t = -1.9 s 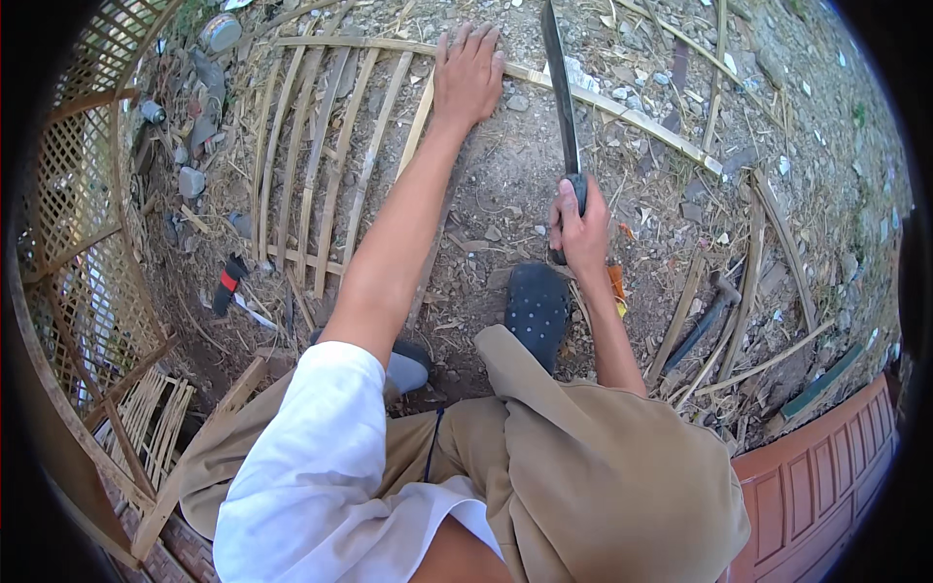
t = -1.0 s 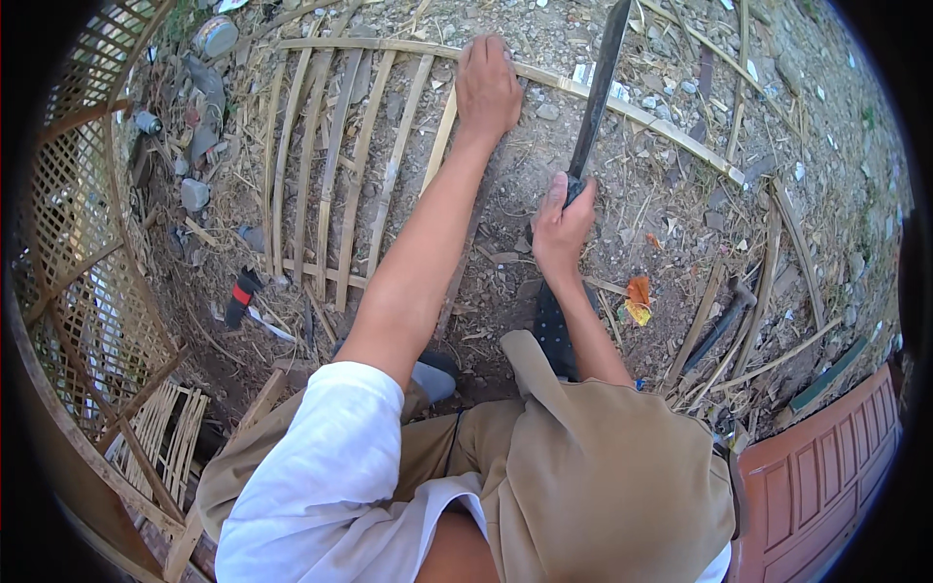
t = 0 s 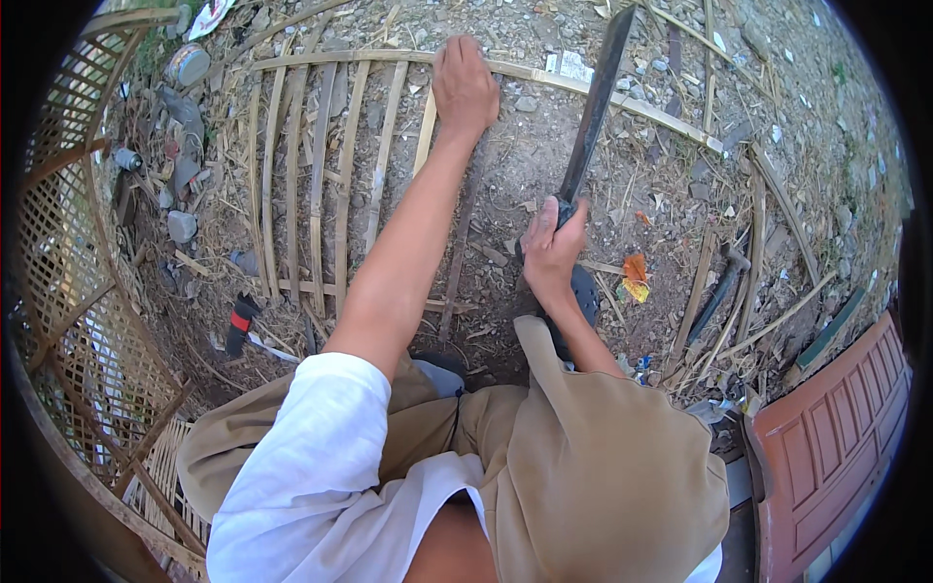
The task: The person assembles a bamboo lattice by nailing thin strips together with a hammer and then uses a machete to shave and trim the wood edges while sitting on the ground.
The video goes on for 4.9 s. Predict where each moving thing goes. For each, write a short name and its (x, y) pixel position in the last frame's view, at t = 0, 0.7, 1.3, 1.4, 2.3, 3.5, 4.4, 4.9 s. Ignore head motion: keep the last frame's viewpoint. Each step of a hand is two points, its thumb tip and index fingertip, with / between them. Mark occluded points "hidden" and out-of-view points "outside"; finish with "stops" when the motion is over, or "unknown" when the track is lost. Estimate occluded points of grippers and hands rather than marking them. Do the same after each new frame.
machete with dark handle: (586, 138) (548, 159) (567, 155) (545, 163) (545, 155) (569, 156) (583, 153) (552, 174)
right hand: (547, 199)/(550, 204) (532, 210)/(538, 222) (541, 211)/(543, 221) (532, 210)/(537, 220) (537, 201)/(543, 214) (551, 207)/(552, 220) (546, 214)/(543, 225) (542, 215)/(540, 234)

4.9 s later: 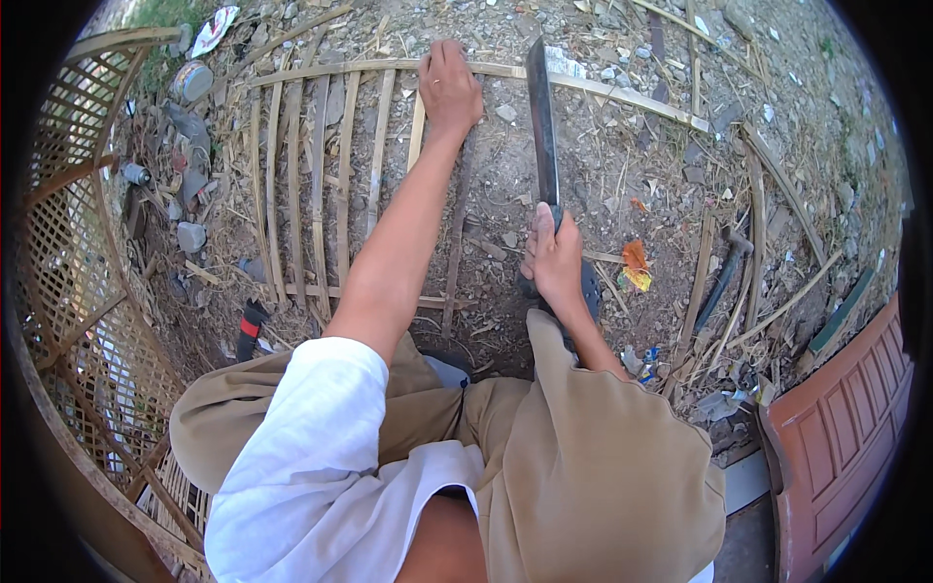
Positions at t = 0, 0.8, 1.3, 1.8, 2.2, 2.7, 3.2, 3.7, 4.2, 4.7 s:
machete with dark handle: (547, 163) (615, 143) (636, 170) (628, 162) (612, 166) (588, 174) (559, 173) (574, 164) (575, 156) (565, 154)
bamboo lattice of slats and cross rails: hidden (377, 155) (395, 166) (397, 166) (392, 159) stops
left hand: (461, 56)/(462, 46) (486, 76)/(478, 52) (516, 98)/(524, 69) (522, 98)/(520, 77) (512, 79)/(507, 61) (507, 71)/(499, 57) (494, 68)/(494, 62) (485, 71)/(493, 63) (476, 69)/(486, 59) (474, 70)/(485, 60)
right hand: (539, 204)/(539, 223) (614, 212)/(625, 221) (628, 241)/(629, 249) (612, 231)/(620, 239) (605, 214)/(600, 214) (587, 201)/(579, 207) (556, 217)/(552, 222) (559, 215)/(560, 216) (558, 204)/(561, 207) (557, 199)/(562, 199)

